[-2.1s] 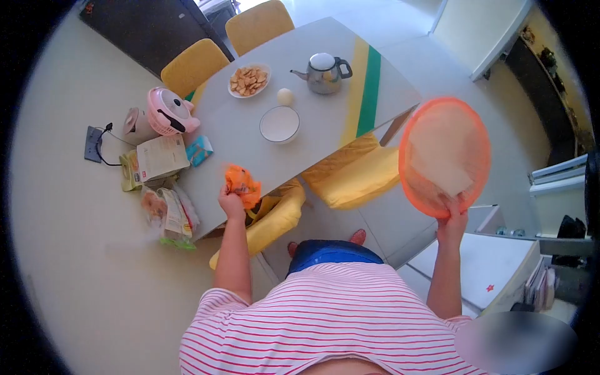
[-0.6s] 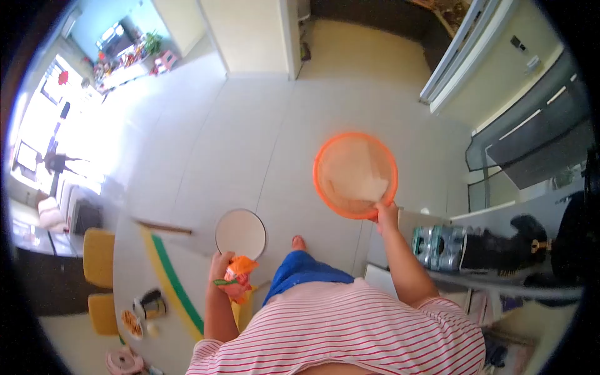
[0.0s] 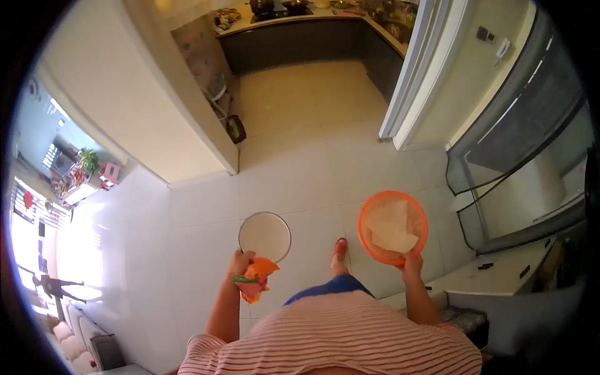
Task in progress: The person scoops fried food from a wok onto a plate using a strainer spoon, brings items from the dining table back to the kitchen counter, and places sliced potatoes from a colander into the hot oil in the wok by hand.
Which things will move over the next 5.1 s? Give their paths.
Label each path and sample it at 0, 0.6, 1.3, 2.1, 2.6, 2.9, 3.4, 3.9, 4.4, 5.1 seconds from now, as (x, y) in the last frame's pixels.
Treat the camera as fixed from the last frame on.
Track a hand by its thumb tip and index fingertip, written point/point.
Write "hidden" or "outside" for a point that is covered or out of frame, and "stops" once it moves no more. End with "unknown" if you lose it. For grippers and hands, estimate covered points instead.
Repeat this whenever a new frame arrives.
orange plastic basket with paper liner: (393, 228) (364, 81) (383, 43) (423, 46) (426, 43) (426, 37) (418, 25) (395, 24) (363, 20) (345, 2)
orange snack packet: (255, 278) (283, 117) (319, 48) (394, 41) (416, 48) (415, 41) (397, 17) (377, 19) (347, 21) (337, 0)
white bowl with dark rim: (264, 238) (291, 93) (327, 39) (410, 44) (429, 53) stops
left hand: (253, 254)/(256, 250) (282, 104)/(282, 107) (317, 44)/(318, 48) (403, 40)/(404, 44) (426, 49)/(424, 53) (425, 41)/(425, 45) (407, 17)/(408, 23) (384, 18)/(384, 21) (352, 17)/(352, 20) outside/(338, 1)
right hand: (404, 251)/(406, 246) (375, 89)/(377, 91) (386, 50)/(388, 54) (416, 43)/(420, 49) (417, 36)/(419, 43) (416, 30)/(419, 36) (420, 28)/(424, 32) (404, 31)/(407, 32) (384, 17)/(387, 18) (377, 4)/(382, 4)

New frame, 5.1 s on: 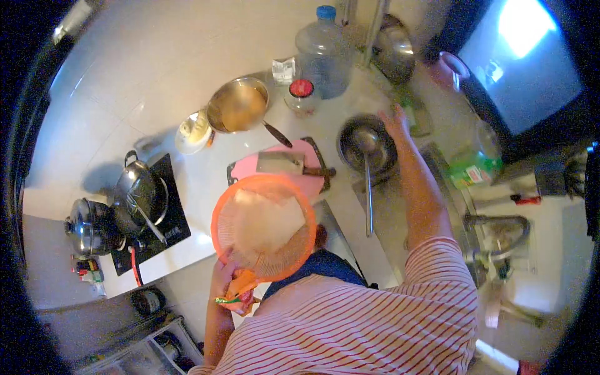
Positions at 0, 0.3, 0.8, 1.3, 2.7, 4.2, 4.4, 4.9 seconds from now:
orange plastic basket with paper liner: (264, 227) (265, 196) (292, 144) (318, 145) (342, 95) (351, 96) (352, 95) (404, 106)
orange snack packet: (240, 292) (241, 267) (247, 193) (263, 184) (298, 132) (317, 134) (315, 132) (393, 118)
clear plastic bag of buns: (372, 98) (370, 93) (378, 57) (312, 130) (348, 91) (361, 90) (362, 89) (415, 99)
green and white vegetable piece: (409, 114) (409, 114) (409, 114) (409, 114) (402, 111) (461, 98) stops
left hand: (238, 260)/(238, 245) (235, 233)/(230, 220) (256, 159)/(259, 154) (279, 150)/(283, 145) (294, 112)/(305, 115) (326, 100)/(329, 105) (325, 99)/(334, 103) (402, 104)/(405, 107)
right hand: (381, 114)/(397, 106) (374, 96)/(383, 93) (400, 48)/(400, 47) (318, 110)/(320, 95) (403, 122)/(413, 120) (449, 110)/(455, 110) (418, 132)/(428, 132) (409, 133)/(414, 133)

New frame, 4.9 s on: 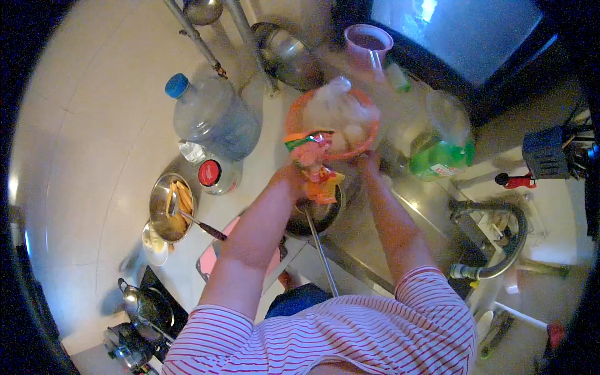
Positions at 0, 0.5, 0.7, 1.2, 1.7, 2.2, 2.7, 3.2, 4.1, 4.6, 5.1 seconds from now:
orange snack packet: (315, 166) (298, 168) (253, 218) (221, 326) (211, 317) (218, 335) (272, 304) (352, 293) hidden hidden hidden
metal spatula with dark handle: (194, 220) (194, 220) (194, 220) (194, 220) (194, 220) (194, 220) (194, 220) (194, 220) (194, 220) (193, 219) (223, 279)
left hand: (318, 144)/(326, 141) (302, 148)/(308, 142) (254, 201)/(268, 185) (208, 308)/(223, 291) (191, 311)/(198, 299) (184, 347)/(191, 332) (243, 369)/(245, 366) (234, 369)/(236, 365) outside/(231, 374) (209, 346)/(211, 342) (206, 343)/(209, 340)
right hand: (350, 153)/(357, 148) (345, 145)/(344, 143) (351, 156)/(350, 153) (319, 221)/(320, 217) (295, 206)/(297, 189) (227, 339)/(223, 330) (281, 305)/(282, 298) (335, 303)/(334, 296) (168, 327)/(158, 317) (199, 248)/(203, 235) (244, 284)/(241, 271)

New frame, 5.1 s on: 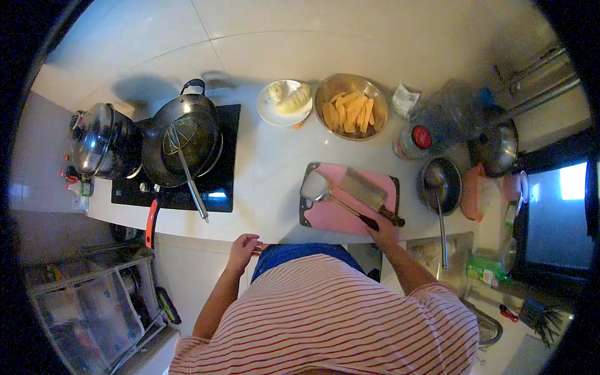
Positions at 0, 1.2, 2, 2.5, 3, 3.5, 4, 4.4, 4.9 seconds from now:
metal spatula with dark handle: (339, 202) hidden (285, 228) stops
steel colander of potato strips: (352, 107) (223, 213) (166, 261) (172, 253) (170, 255) (170, 256) (165, 258) stops
wire strainer spoon: (183, 162) (183, 162) (176, 147) (163, 162) (156, 156) (148, 155) (166, 166) (155, 163) (169, 175)
potato strip: hidden (186, 237) (154, 281) (153, 277) (151, 277) (151, 276) stops
left hand: (255, 239)/(258, 237) (194, 273)/(194, 261) (165, 307)/(163, 297) (162, 303)/(162, 292) (158, 301)/(159, 291) (159, 302)/(159, 290) (161, 301)/(160, 292) (155, 300)/(157, 292) (155, 299)/(156, 296)
right hand: (369, 227)/(375, 215) (256, 213)/(255, 202) (189, 199)/(195, 193) (179, 215)/(185, 219) (170, 212)/(176, 213) (167, 212)/(169, 213) (178, 218)/(187, 214) (174, 225)/(180, 225) (181, 225)/(182, 227)

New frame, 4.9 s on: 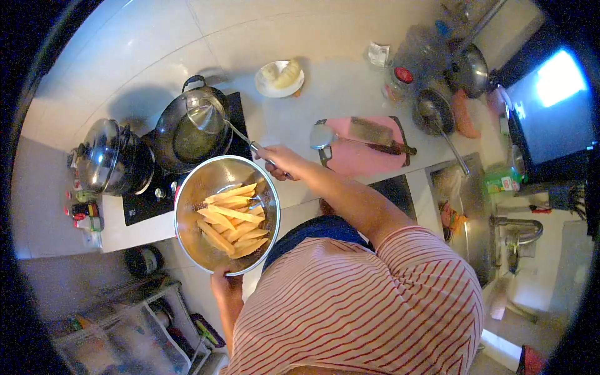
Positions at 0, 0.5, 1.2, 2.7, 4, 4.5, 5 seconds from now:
steel colander of potato strips: (227, 216) (228, 215) (230, 199) (177, 203) (185, 225) (179, 224) (183, 228)
wire strainer spoon: (227, 125) (229, 117) (398, 126) hidden hidden hidden hidden
potato strip: hidden hidden hidden (165, 198) (116, 182) stops
potato strip: hidden hidden hidden (235, 195) (235, 195) (210, 190) (192, 147)
left hand: (227, 268)/(228, 264) (222, 265)/(223, 256) (212, 241)/(217, 233) (171, 249)/(174, 237) (191, 269)/(190, 256) (184, 266)/(182, 251) (192, 271)/(188, 260)
right hand: (260, 150)/(256, 160) (263, 148)/(255, 159) (401, 170)/(392, 172) (198, 211)/(207, 200) (166, 179)/(166, 174) (195, 192)/(196, 189) (188, 143)/(188, 138)

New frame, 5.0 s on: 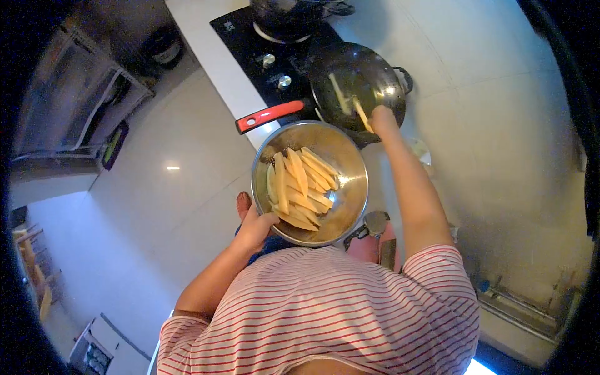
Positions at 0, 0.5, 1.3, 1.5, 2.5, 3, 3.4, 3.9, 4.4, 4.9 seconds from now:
steel colander of potato strips: (310, 183) (312, 186) (306, 185) (304, 185) (309, 190) (305, 191) (302, 189) (305, 196) (306, 192) (301, 191)
potato strip: (363, 115) (351, 87) (351, 87) (351, 87) (351, 87) (351, 87) hidden hidden hidden hidden
potato strip: (297, 171) (303, 167) (376, 117) (363, 102) stops
potato strip: (320, 160) (320, 160) (320, 160) (320, 160) (318, 159) (346, 144) (349, 118) (340, 106) (329, 91) (329, 91)
potato strip: (280, 182) (280, 182) (280, 182) (280, 182) (280, 182) (280, 182) (280, 182) (283, 177) (368, 136) (343, 108)
left hand: (278, 218)/(279, 198) (277, 219)/(281, 203) (274, 221)/(275, 199) (272, 222)/(274, 201) (275, 222)/(277, 198) (272, 224)/(275, 203) (273, 227)/(273, 206) (271, 225)/(274, 207) (272, 224)/(275, 204) (269, 227)/(271, 209)
right hand: (372, 119)/(375, 115) (308, 191)/(320, 187) (379, 124)/(389, 126) (381, 110)/(387, 110) (326, 174)/(331, 169) (349, 164)/(352, 154) (362, 117)/(363, 113) (281, 207)/(292, 202) (371, 165)/(372, 161) (358, 118)/(364, 116)

